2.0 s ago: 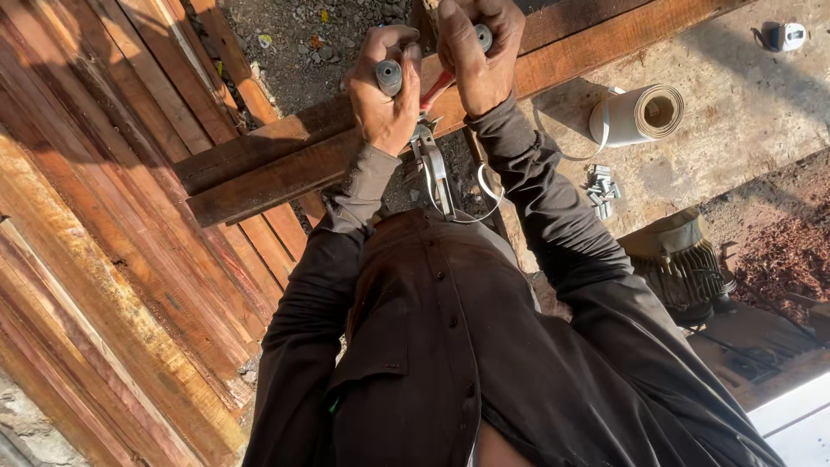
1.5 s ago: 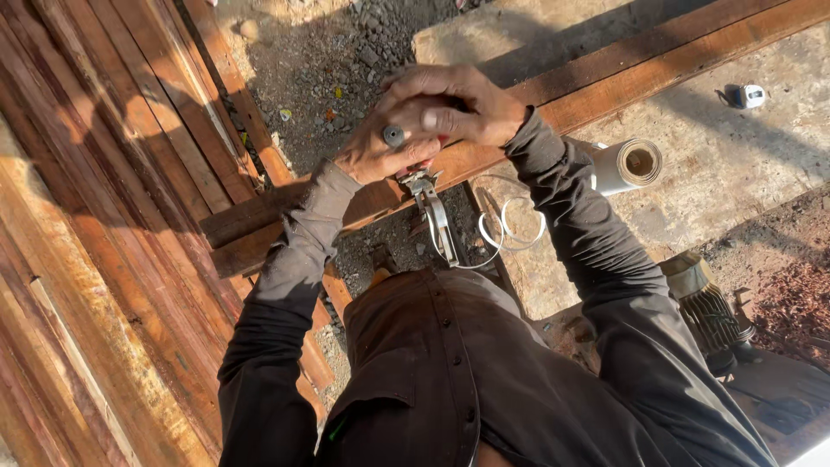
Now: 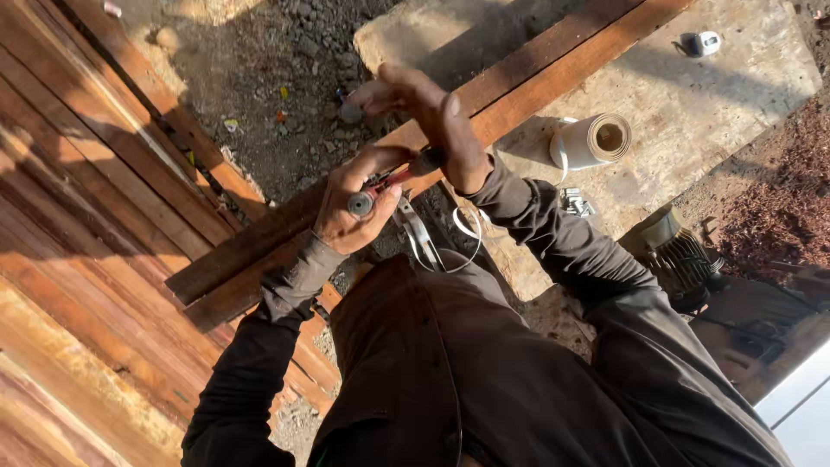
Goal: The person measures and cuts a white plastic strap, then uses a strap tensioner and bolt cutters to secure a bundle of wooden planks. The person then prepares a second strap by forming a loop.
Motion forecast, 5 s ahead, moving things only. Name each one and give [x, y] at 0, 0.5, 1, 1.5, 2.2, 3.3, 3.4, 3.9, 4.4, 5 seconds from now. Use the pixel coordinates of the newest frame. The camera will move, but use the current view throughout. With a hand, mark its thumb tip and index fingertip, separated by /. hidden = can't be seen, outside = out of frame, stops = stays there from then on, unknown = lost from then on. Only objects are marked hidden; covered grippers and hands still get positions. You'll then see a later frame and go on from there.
red-handled crimping cutters: [393, 176] [378, 149] [377, 144] [394, 141] [346, 158] [361, 167] [367, 186] [384, 156] [495, 214] [599, 288]
metal strap tensioner: [415, 231] [410, 209] [408, 211] [409, 221] [463, 193] [524, 196] stops
left hand: [390, 190]/[394, 164] [369, 167]/[340, 130] [372, 158]/[344, 128] [363, 145]/[364, 140] [317, 145]/[329, 143] [240, 152]/[234, 142] [184, 183]/[184, 172] [147, 195]/[150, 182] [503, 138]/[501, 111] [428, 206]/[425, 169]
right hand: [458, 117]/[404, 84] [410, 151]/[405, 181] [397, 163]/[403, 183] [402, 196]/[403, 188] [454, 207]/[468, 200] [473, 51]/[478, 56] [511, 48]/[511, 56] [600, 43]/[583, 58] [461, 195]/[465, 157] [617, 271]/[608, 252]

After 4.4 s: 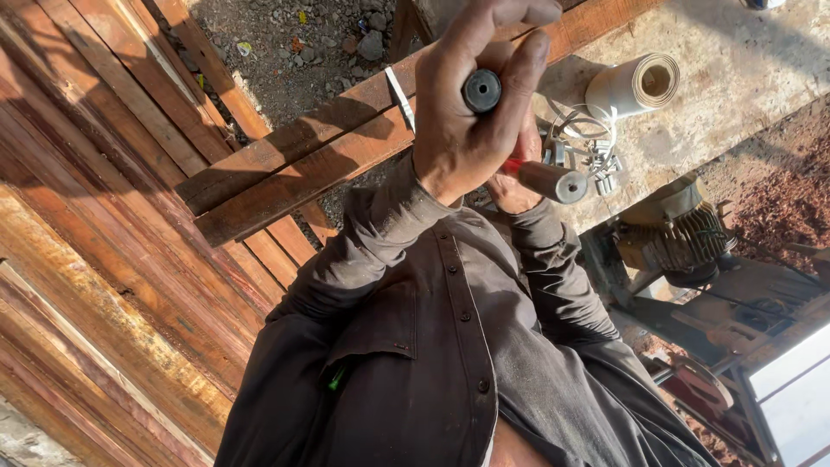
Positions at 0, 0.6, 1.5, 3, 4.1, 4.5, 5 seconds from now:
red-handled crimping cutters: [516, 166] [640, 248] [690, 186] [657, 48] stops
metal strap tensioner: [558, 149] [558, 149] [558, 149] [558, 149] [501, 85] [522, 96] [636, 117]
left hand: [546, 49]/[548, 13] [443, 157]/[444, 115] [652, 223]/[648, 186] [626, 143]/[622, 134] [503, 98]/[484, 83] [513, 94]/[509, 98] [597, 134]/[610, 125]
right hand: [483, 136]/[492, 92] [646, 235]/[638, 216] [761, 185]/[739, 166] outside [811, 86]/[809, 60] [737, 74]/[723, 68] [704, 134]/[655, 121]

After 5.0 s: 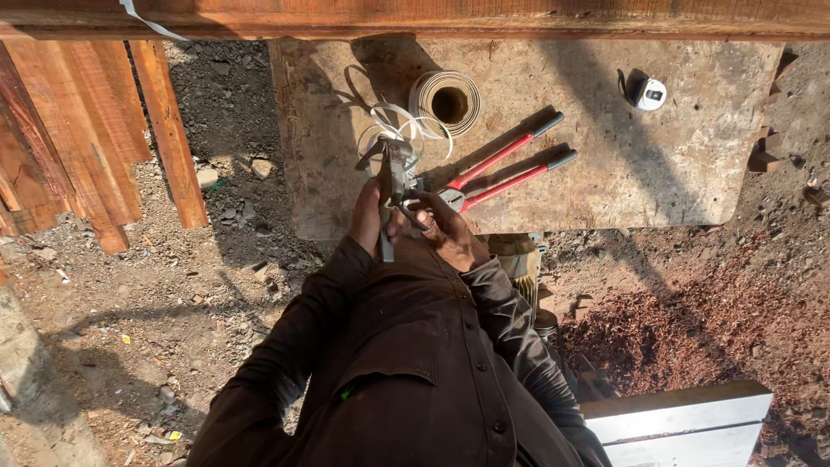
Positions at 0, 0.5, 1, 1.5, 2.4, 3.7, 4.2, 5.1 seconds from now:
metal strap tensioner: [392, 175] [472, 197] [478, 189] [457, 167] [460, 153] [359, 139] [349, 153] [349, 153]
loose white plastic strap: [409, 130] [387, 136] [403, 135] [408, 127] [506, 128] [516, 130] [490, 145] [555, 213]
left hand: [371, 181]/[396, 182] [445, 186]/[441, 181] [475, 179]/[477, 164] [449, 169]/[457, 166] [459, 165]/[456, 140] [376, 143]/[354, 134] [386, 141]/[367, 119] [539, 219]/[558, 206]
right hand: [439, 232]/[417, 196] [478, 214]/[474, 189] [474, 206]/[467, 182] [481, 173]/[468, 169] [513, 129]/[494, 129] [547, 157]/[546, 160] [543, 182]/[533, 175] [716, 208]/[722, 182]

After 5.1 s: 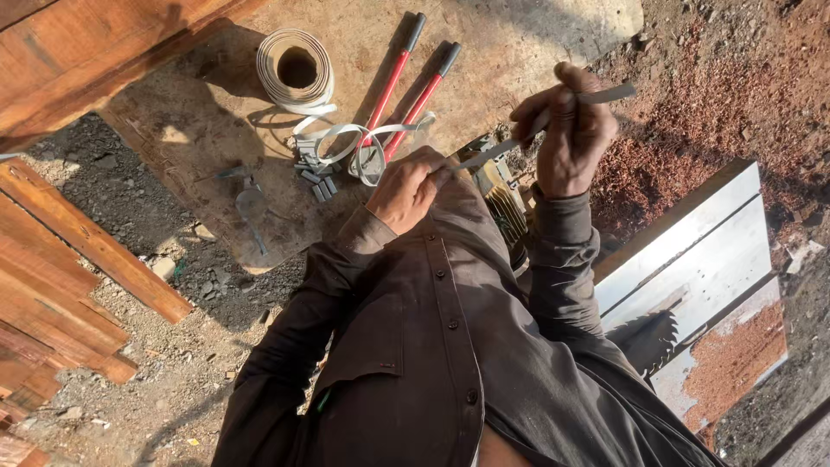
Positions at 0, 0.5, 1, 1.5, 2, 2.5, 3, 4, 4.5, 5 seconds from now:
loose white plastic strap: [486, 153] [521, 109] [554, 67] [535, 28] [538, 60] [552, 49] [521, 158] outside outside outside
small metal seal clip: hidden hidden hidden [418, 109] [506, 58] [536, 41] [504, 44] [448, 50] outside outside
left hand: [440, 174]/[448, 153] [328, 152]/[319, 145] [325, 137]/[305, 134] [427, 119]/[407, 98] [520, 67]/[498, 44] [563, 58]/[537, 28] [601, 43]/[580, 14] [465, 67]/[458, 48] [512, 0]/outside [523, 7]/outside

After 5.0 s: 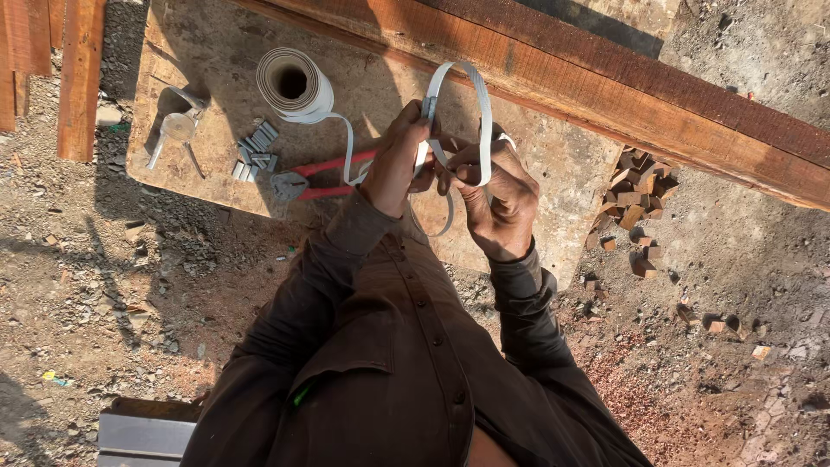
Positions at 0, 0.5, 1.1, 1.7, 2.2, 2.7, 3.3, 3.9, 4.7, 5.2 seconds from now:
loose white plastic strap: [480, 97] [455, 100] [459, 89] [463, 76] [458, 84] [466, 102] [449, 131] [458, 127] [507, 174] [517, 193]
small metal seal clip: [429, 108] [418, 108] [423, 102] [422, 92] [415, 90] [424, 113] [412, 121] [428, 112] [432, 120] [425, 109]
left hand: [420, 130]/[437, 126] [403, 116]/[432, 123] [412, 116]/[433, 124] [410, 109]/[432, 115] [404, 105]/[429, 111] [412, 130]/[427, 103] [411, 131]/[419, 129] [421, 122]/[426, 128] [419, 133]/[430, 143] [412, 122]/[430, 120]
right hand: [448, 174]/[453, 170] [424, 160]/[423, 166] [412, 148]/[415, 139] [414, 139]/[417, 127] [411, 146]/[412, 132] [430, 109]/[444, 82] [418, 132]/[418, 117] [442, 107]/[434, 91] [461, 108]/[464, 74] [425, 106]/[441, 101]

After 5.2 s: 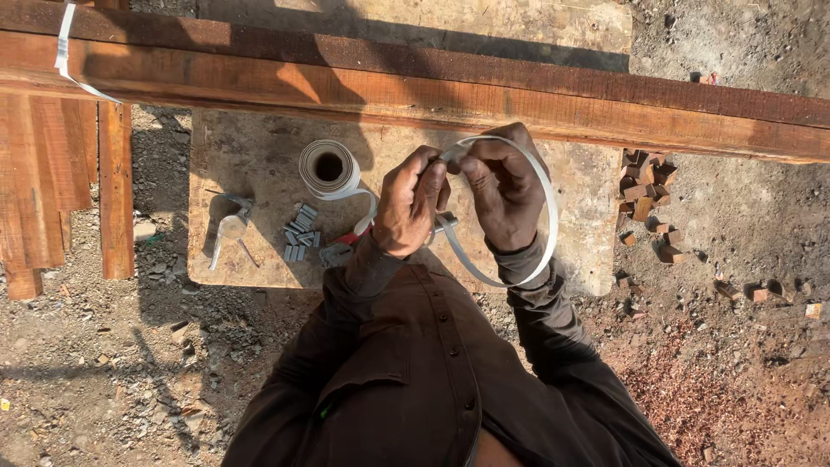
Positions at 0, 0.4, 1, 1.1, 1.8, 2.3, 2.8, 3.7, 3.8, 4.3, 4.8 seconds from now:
loose white plastic strap: [550, 208] [547, 205] [537, 204] [544, 157] [504, 180] [505, 191] [505, 182] [485, 150] [484, 150] [484, 158] [477, 174]
small metal seal clip: [449, 154] [445, 158] [452, 173] [461, 152] [436, 147] [437, 157] [439, 166] [435, 166] [437, 166] [444, 170] [437, 176]
left hand: [440, 167]/[454, 163] [446, 170]/[456, 170] [453, 173]/[467, 155] [455, 174]/[462, 156] [434, 158]/[441, 145] [437, 164]/[444, 144] [436, 171]/[456, 166] [424, 164]/[439, 155] [425, 165]/[438, 154] [436, 169]/[445, 164] [426, 173]/[441, 167]
right hand: [456, 152]/[468, 145] [459, 155]/[461, 153] [497, 158]/[485, 150] [525, 152]/[515, 145] [467, 191]/[466, 168] [489, 212]/[473, 199] [466, 194]/[469, 180] [466, 204]/[470, 192] [465, 204]/[470, 193] [454, 198]/[462, 190] [451, 223]/[456, 215]

